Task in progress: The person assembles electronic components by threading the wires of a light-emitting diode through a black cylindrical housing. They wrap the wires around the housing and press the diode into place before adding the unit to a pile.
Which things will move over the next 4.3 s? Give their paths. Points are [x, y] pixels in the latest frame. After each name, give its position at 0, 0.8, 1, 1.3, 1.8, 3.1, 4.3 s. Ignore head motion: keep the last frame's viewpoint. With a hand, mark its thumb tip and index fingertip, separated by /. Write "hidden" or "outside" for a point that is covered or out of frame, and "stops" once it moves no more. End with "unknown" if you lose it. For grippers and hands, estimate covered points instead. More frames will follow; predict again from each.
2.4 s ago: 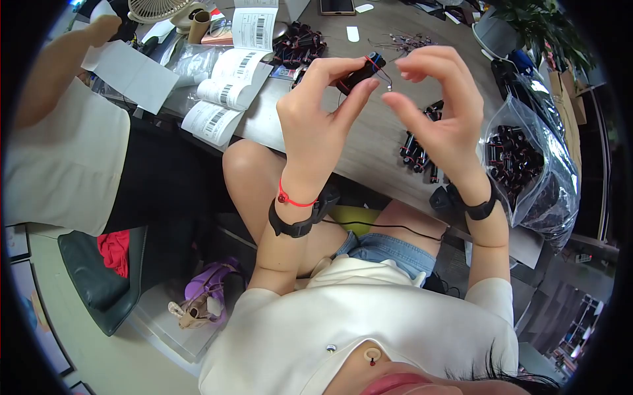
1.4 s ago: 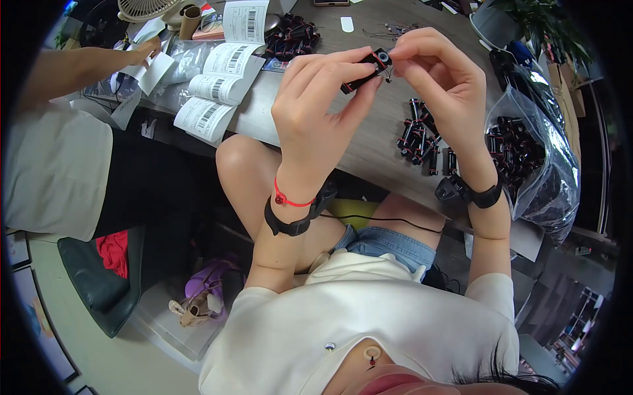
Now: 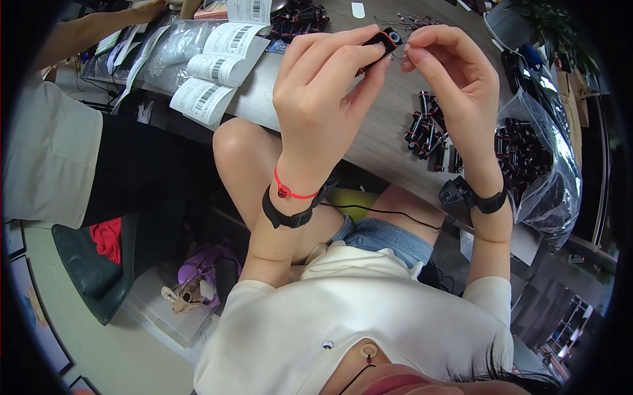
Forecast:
black cylindrical housing: [377, 50] [383, 59] [381, 54] [362, 49] [350, 52] [370, 65] [374, 75]
LED with thin wires: [402, 57] [401, 72] [399, 69] [386, 71] [379, 69] [404, 64] [403, 72]
left hand: [374, 57]/[376, 47] [377, 68]/[377, 55] [382, 64]/[379, 52] [363, 51]/[356, 46] [347, 38]/[340, 40] [396, 82]/[369, 32] [379, 80]/[382, 59]
right hand: [420, 54]/[414, 40] [412, 72]/[401, 40] [406, 73]/[398, 38] [384, 78]/[379, 36] [385, 73]/[385, 62] [414, 72]/[410, 59] [418, 77]/[417, 65]

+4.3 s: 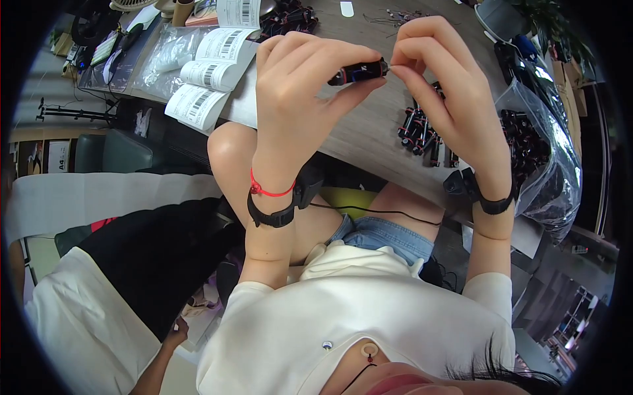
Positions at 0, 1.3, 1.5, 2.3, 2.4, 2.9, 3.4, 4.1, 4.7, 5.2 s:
black cylindrical housing: [358, 72] [366, 82] [365, 74] [363, 95] [367, 96] [364, 102] [375, 81] [362, 68] [368, 60] [334, 53]
LED with thin wires: [388, 67] hidden hidden [391, 80] [393, 81] [391, 85] hidden hidden hidden hidden
left hand: [364, 77]/[365, 56] [376, 75]/[381, 66] [372, 73]/[375, 65] [388, 86]/[382, 76] [387, 87]/[381, 76] [386, 89]/[379, 80] [383, 79]/[386, 68] [374, 70]/[369, 36] [381, 63]/[374, 36] [318, 35]/[308, 12]
right hand: [403, 72]/[401, 59] [410, 72]/[414, 60] [397, 60]/[402, 51] [399, 85]/[374, 73] [401, 87]/[375, 72] [402, 91]/[374, 75] [399, 77]/[379, 66] [394, 59]/[389, 60] [391, 51]/[394, 68] [442, 27]/[440, 23]

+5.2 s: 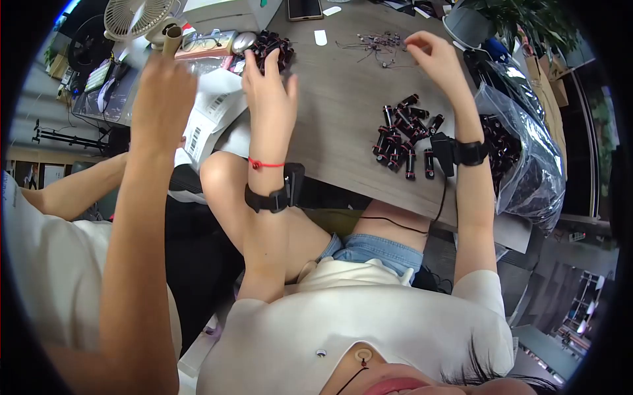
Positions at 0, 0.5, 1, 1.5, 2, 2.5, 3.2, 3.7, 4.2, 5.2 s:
black cylindrical housing: [308, 85] [287, 83] stops
black cylindrical housing: [381, 141] [384, 142] [375, 150] [351, 81] [317, 75] [318, 75] [324, 93] [337, 100] [342, 106] [342, 113]
LED with thin wires: hidden hidden [388, 58] [370, 78] [344, 83] [367, 70] [348, 99] [353, 88] [348, 99] [356, 116]
left hand: [292, 70]/[281, 50] [389, 155]/[386, 129] [376, 163]/[377, 134] [358, 95]/[366, 85] [334, 86]/[334, 80] [335, 89]/[323, 60] [331, 94]/[313, 76] [348, 104]/[335, 85] [356, 112]/[352, 83] [354, 117]/[350, 93]
right hand: [405, 46]/[404, 43] [388, 74]/[385, 64] [393, 62]/[388, 54] [383, 67]/[377, 58] [361, 92]/[356, 73] [376, 75]/[372, 66] [364, 106]/[362, 93] [372, 91]/[362, 77] [371, 99]/[364, 92] [369, 111]/[365, 97]

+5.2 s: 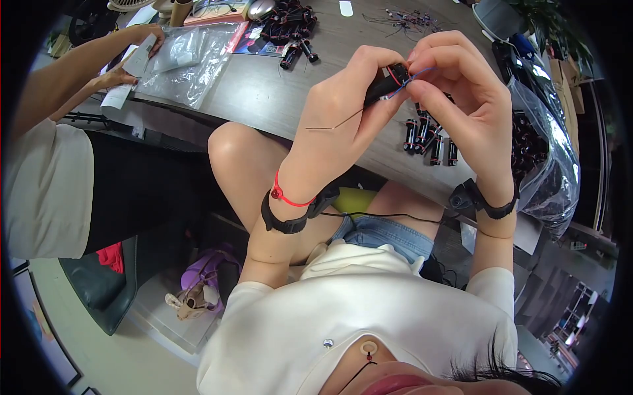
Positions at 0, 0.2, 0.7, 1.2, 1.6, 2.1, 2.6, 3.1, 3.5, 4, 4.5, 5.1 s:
black cylindrical housing: [386, 84] [388, 81] [393, 78] [399, 88] [399, 86] [382, 90] [383, 88] [376, 90] [384, 92] [389, 73] [382, 67] [383, 71]
LED with thin wires: [400, 89] [395, 87] [397, 87] [402, 101] [401, 99] [387, 92] [383, 92] [377, 89] [387, 98] [401, 62] [408, 63] [414, 64]
left hand: [395, 90]/[394, 63] [396, 90]/[394, 59] [393, 85]/[398, 56] [394, 93]/[403, 62] [393, 91]/[398, 59] [391, 92]/[392, 73] [395, 93]/[397, 82] [397, 92]/[389, 82] [404, 98]/[394, 79] [404, 73]/[402, 57] [395, 70]/[380, 63] [398, 76]/[381, 51]
right hand: [416, 85]/[414, 69] [415, 86]/[414, 69] [416, 86]/[419, 73] [418, 93]/[423, 84] [415, 86]/[417, 78] [414, 84]/[410, 76] [409, 88]/[408, 79] [408, 85]/[406, 78] [409, 87]/[408, 76] [412, 74]/[409, 60] [426, 70]/[430, 51] [425, 65]/[428, 56]

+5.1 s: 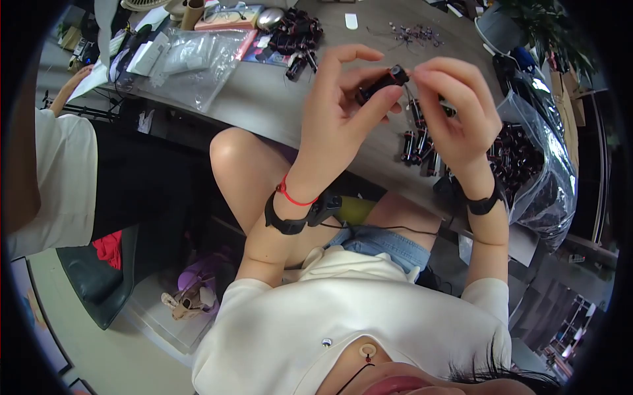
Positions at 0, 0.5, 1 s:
black cylindrical housing: [381, 85] [370, 69] [363, 75]
LED with thin wires: [409, 79] [391, 69] [387, 69]
left hand: [394, 90]/[380, 67] [373, 79]/[370, 50] [371, 82]/[362, 64]
right hand: [420, 80]/[422, 72] [409, 83]/[402, 70] [403, 84]/[393, 72]

